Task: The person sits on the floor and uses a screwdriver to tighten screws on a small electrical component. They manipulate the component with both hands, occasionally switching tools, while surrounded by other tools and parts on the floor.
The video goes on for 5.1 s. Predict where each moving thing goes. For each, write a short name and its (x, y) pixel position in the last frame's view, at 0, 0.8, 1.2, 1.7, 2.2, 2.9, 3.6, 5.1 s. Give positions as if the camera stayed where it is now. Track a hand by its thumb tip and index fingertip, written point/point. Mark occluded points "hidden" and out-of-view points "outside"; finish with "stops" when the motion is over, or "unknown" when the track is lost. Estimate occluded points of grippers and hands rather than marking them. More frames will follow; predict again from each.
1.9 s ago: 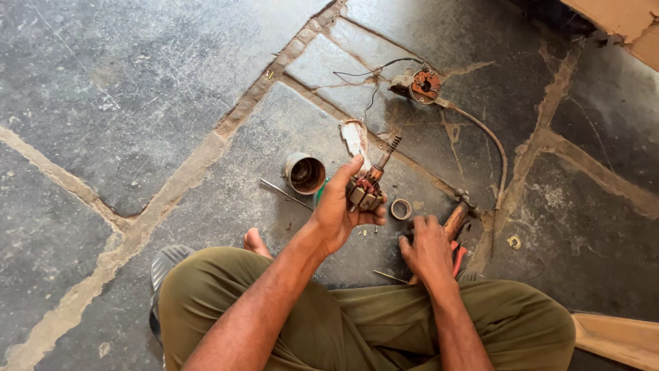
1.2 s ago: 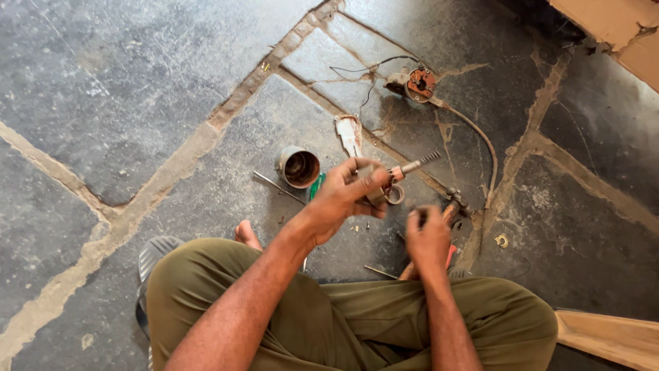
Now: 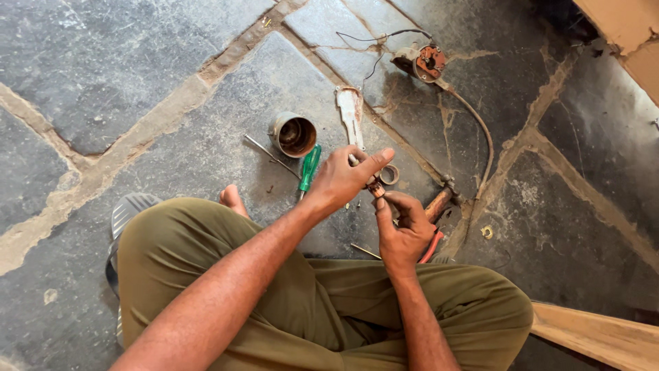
motor armature with copper windings: (367, 176) (359, 186) (361, 187) (366, 186) (357, 180) (353, 182) stops
small piece of sandpaper: hidden (373, 215) (374, 222) hidden hidden hidden (350, 222) (358, 219)
left hand: (387, 157)/(368, 174) (357, 141)/(372, 169) (364, 141)/(376, 174) (366, 142)/(379, 173) (353, 133)/(369, 165) (349, 137)/(364, 169) (353, 137)/(364, 172) (345, 134)/(361, 166)
right hand: (382, 202)/(388, 196) (374, 208)/(378, 210) (374, 210)/(379, 213) (375, 214)/(381, 214) (367, 207)/(369, 206) (359, 213)/(362, 213) (358, 208)/(349, 221) (370, 211)/(364, 207)

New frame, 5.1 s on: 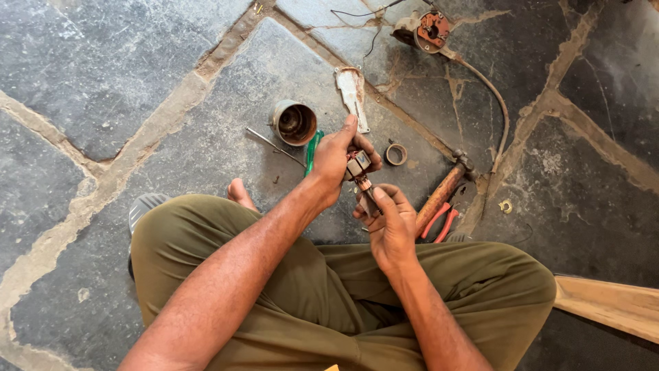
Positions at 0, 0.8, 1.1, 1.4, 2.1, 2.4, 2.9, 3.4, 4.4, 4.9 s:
right hand: (381, 193)/(376, 190) (368, 203)/(374, 202) (373, 193)/(376, 196) (371, 192)/(374, 195) (370, 202)/(377, 201) (374, 195)/(377, 197) stops

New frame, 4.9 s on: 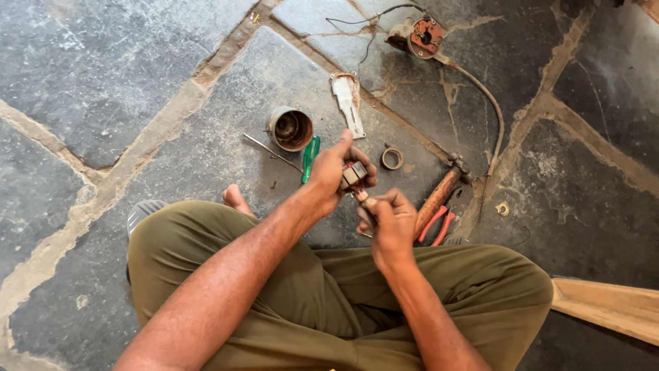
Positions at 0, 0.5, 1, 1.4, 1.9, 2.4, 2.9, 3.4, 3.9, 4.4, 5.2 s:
motor armature with copper windings: (353, 176) (357, 177) (349, 178) (344, 178) (339, 172) (340, 170) (336, 172) (338, 173) (334, 170) (336, 171) (341, 171)
small piece of sandpaper: (367, 214) (374, 216) (365, 217) (354, 218) (364, 214) (367, 213) (352, 214) (348, 214) (344, 214) (342, 211) (349, 209)
left hand: (346, 133)/(364, 160) (353, 123)/(372, 158) (353, 124)/(355, 148) (345, 125)/(347, 147) (337, 114)/(339, 136) (337, 116)/(338, 136) (336, 118)/(335, 137) (339, 119)/(337, 140) (336, 117)/(335, 135) stops
right hand: (371, 197)/(375, 203) (372, 201)/(378, 201) (365, 200)/(368, 202) (360, 200)/(363, 202) (363, 201)/(366, 203) (356, 203)/(362, 199) (357, 198)/(356, 200) (354, 205)/(351, 206) (349, 204)/(345, 204) (349, 200)/(344, 202) (358, 195)/(359, 193)

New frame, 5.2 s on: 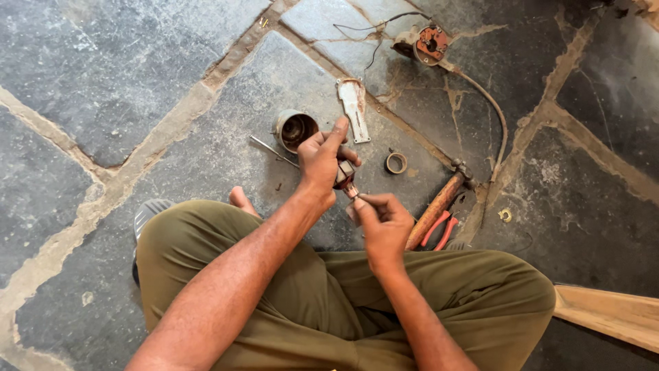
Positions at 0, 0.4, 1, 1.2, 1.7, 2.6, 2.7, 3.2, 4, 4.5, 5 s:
motor armature with copper windings: (345, 174) (344, 175) (349, 181) (350, 182) (354, 185) (353, 180) (352, 177) (351, 177) (349, 180) stops
small piece of sandpaper: (352, 212) (354, 214) (357, 217) hidden hidden (368, 220) stops
left hand: (343, 121)/(343, 138) (343, 122)/(343, 140) (352, 131)/(350, 149) (354, 132)/(353, 151) (360, 132)/(357, 153) (359, 128)/(356, 145) (354, 125)/(353, 144) (353, 124)/(352, 142) (352, 130)/(351, 148) (353, 134)/(351, 152) (358, 132)/(354, 150)
right hand: (361, 199)/(363, 196) (355, 210)/(360, 207) (365, 200)/(369, 204) (363, 205)/(368, 208) (367, 206)/(371, 208) stops

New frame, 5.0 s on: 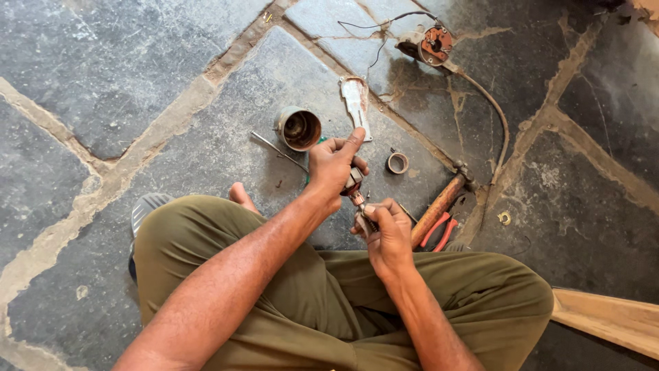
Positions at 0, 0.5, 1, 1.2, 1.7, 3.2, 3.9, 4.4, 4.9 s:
motor armature with copper windings: (352, 182) (354, 182) (352, 182) (348, 175) (343, 172) (347, 175) (349, 180) stops
left hand: (360, 131)/(355, 149) (362, 131)/(357, 148) (359, 129)/(355, 146) (352, 122)/(350, 139) (347, 119)/(343, 137) (351, 121)/(347, 139) (356, 129)/(351, 146) stops

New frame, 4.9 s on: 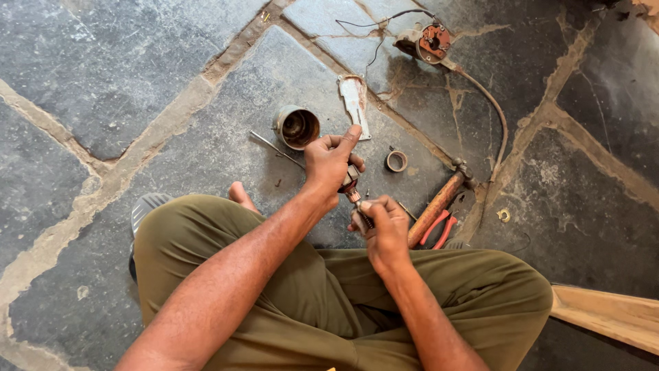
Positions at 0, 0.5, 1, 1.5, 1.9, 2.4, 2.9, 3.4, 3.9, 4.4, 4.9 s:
motor armature with copper windings: (349, 180) (349, 183) (346, 183) (347, 183) (348, 188) (349, 174) (352, 165) (368, 156) (338, 191) (323, 184) (327, 189)
left hand: (358, 129)/(352, 146) (357, 132)/(353, 148) (350, 135)/(348, 152) (360, 152)/(352, 161) (365, 163)/(354, 168) (366, 160)/(357, 157) (361, 184)/(360, 154) (386, 179)/(384, 138) (356, 221)/(350, 179) (338, 177)/(331, 172) (333, 174)/(319, 168)
right hand: (366, 202)/(367, 206) (364, 204)/(363, 208) (359, 202)/(359, 205) (360, 201)/(364, 194) (365, 193)/(366, 194) (364, 186)/(368, 182) (373, 179)/(375, 178) (386, 181)/(389, 174) (365, 214)/(366, 203) (335, 203)/(335, 202) (347, 204)/(343, 202)

